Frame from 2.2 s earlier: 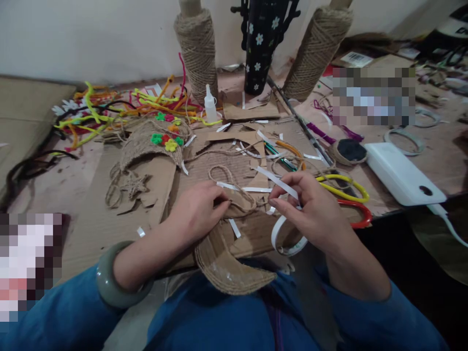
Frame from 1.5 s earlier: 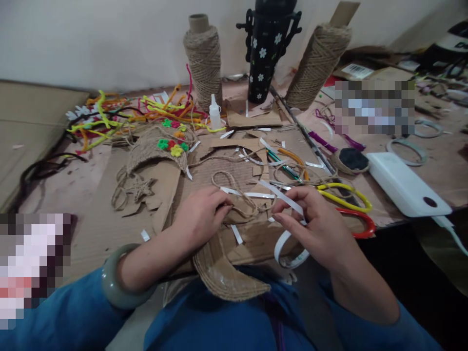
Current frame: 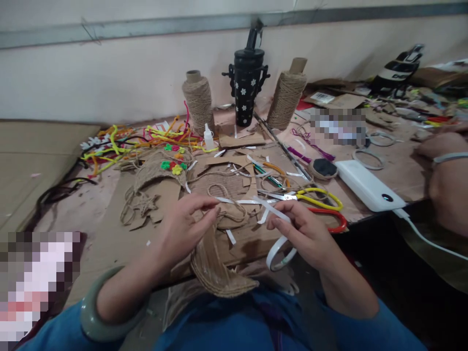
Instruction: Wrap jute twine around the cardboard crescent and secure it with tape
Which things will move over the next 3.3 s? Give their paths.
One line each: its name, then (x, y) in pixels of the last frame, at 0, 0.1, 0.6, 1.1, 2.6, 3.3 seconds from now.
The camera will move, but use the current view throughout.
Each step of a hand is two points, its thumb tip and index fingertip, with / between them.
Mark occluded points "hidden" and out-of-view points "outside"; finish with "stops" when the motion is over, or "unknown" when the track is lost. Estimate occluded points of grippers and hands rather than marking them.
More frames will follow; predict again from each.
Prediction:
thin white tape roll: (282, 253) (282, 262) (284, 283) (285, 282) hidden hidden
left hand: (218, 210)/(222, 207) (225, 214)/(226, 201) (235, 224)/(241, 220) (231, 229)/(236, 236) (268, 258)/(276, 266) (258, 265)/(268, 264)
right hand: (272, 218)/(271, 216) (272, 223)/(270, 221) (271, 245)/(268, 239) (269, 247)/(264, 232) (283, 261)/(270, 257) (268, 244)/(265, 252)

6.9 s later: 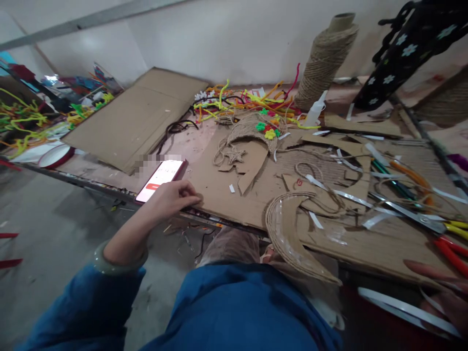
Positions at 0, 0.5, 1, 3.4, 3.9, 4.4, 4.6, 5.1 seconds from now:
twine-edged cardboard crescent: (289, 239) (289, 239) (289, 239) (289, 239) (289, 239) (289, 239) (295, 248) (297, 250)
thin white tape roll: hidden hidden (418, 320) hidden hidden (425, 319) (445, 327) (409, 286)
left hand: (200, 197)/(195, 199) (190, 170)/(195, 165) (198, 168)/(198, 158) (194, 208)/(190, 214) (209, 205)/(212, 204) (290, 204)/(276, 196) (312, 205)/(298, 201) (308, 200)/(306, 208)

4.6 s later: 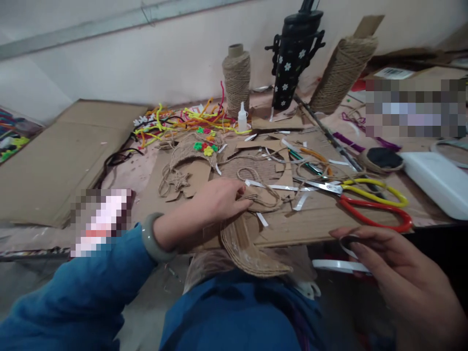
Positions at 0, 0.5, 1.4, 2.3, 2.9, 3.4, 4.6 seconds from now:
twine-edged cardboard crescent: (241, 247) (241, 248) (250, 268) (244, 244) (241, 242) (244, 236) (239, 237)
thin white tape roll: (342, 266) (316, 245) (287, 228) (286, 218) (293, 208) (291, 213) hidden
left hand: (250, 202)/(242, 201) (246, 198)/(247, 205) (264, 213)/(264, 211) (262, 203)/(261, 206) (260, 202)/(261, 205) (258, 200)/(259, 201) (253, 201)/(253, 205)
right hand: (348, 239)/(346, 237) (321, 218)/(322, 213) (274, 204)/(268, 171) (273, 194)/(268, 165) (283, 187)/(280, 165) (284, 194)/(271, 180) (257, 207)/(241, 193)

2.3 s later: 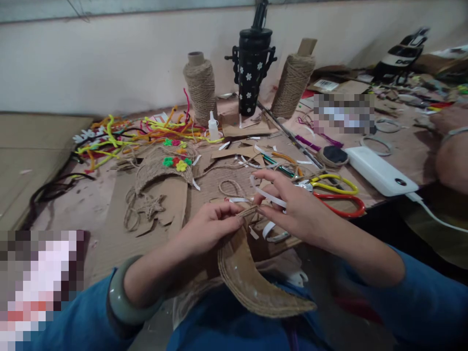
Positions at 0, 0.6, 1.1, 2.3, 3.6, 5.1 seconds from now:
twine-edged cardboard crescent: (244, 276) (241, 276) (240, 268) (239, 266) (238, 258) (234, 247)
thin white tape roll: (276, 230) (282, 220) (281, 225) hidden hidden (263, 227)
left hand: (252, 220)/(250, 221) (249, 219)/(249, 220) (247, 216)/(247, 215) (242, 218)/(243, 222) (248, 225)/(256, 213) (242, 212)/(245, 208)
right hand: (260, 206)/(250, 178) (269, 200)/(261, 177) (271, 206)/(256, 193) (246, 223)/(227, 210) (253, 213)/(249, 209) (253, 204)/(255, 212)

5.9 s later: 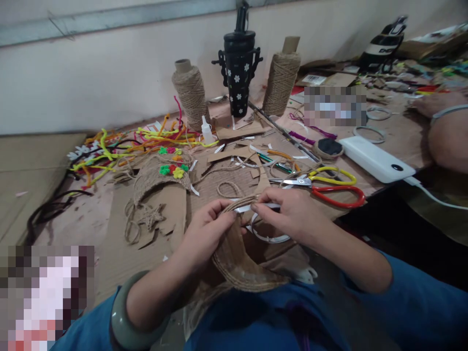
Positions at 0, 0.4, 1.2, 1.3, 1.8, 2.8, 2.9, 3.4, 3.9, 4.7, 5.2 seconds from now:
thin white tape roll: (269, 228) (269, 227) (268, 227) (267, 228) (260, 231) (249, 222) (261, 214) (322, 169) (298, 143) (292, 149) (292, 150)
left hand: (244, 210)/(241, 208) (246, 210)/(246, 213) (244, 211)/(242, 212) (245, 214)/(243, 214) (241, 215)/(242, 222) (233, 205)/(235, 217) (231, 203)/(232, 216) (230, 199)/(228, 213) (233, 202)/(228, 217) (236, 203)/(229, 218) (247, 210)/(236, 212)
right hand: (258, 206)/(259, 210) (257, 205)/(258, 210) (251, 203)/(254, 209) (250, 204)/(252, 210) (247, 207)/(248, 215) (237, 204)/(236, 213) (237, 202)/(236, 210) (321, 156)/(323, 152) (299, 145)/(289, 141) (293, 149)/(289, 145) (237, 203)/(235, 205)

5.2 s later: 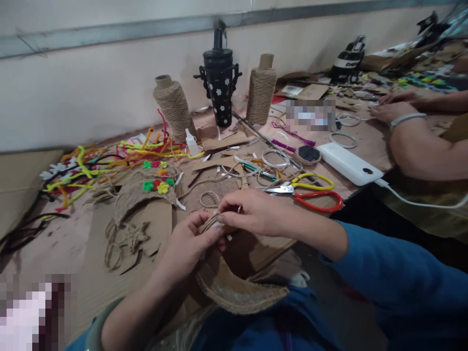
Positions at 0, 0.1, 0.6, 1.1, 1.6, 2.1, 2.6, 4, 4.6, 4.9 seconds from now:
twine-edged cardboard crescent: (221, 283) (218, 285) (222, 266) (222, 265) (224, 267) (223, 263) (229, 255) (222, 287) (220, 286) (219, 296)
left hand: (229, 225)/(220, 226) (230, 228)/(221, 225) (222, 223)/(221, 229) (220, 225)/(223, 226) (224, 232)/(227, 230) (226, 230)/(227, 226) (228, 227)/(230, 224) (211, 254)/(217, 250) (207, 256)/(216, 246) (209, 256)/(216, 245)
right hand: (219, 218)/(219, 219) (219, 219)/(222, 223) (229, 202)/(230, 203) (217, 226)/(219, 221) (221, 222)/(219, 219) (222, 221)/(221, 217) (224, 215)/(229, 219) (226, 258)/(212, 257) (234, 255)/(210, 255) (235, 265)/(216, 263)

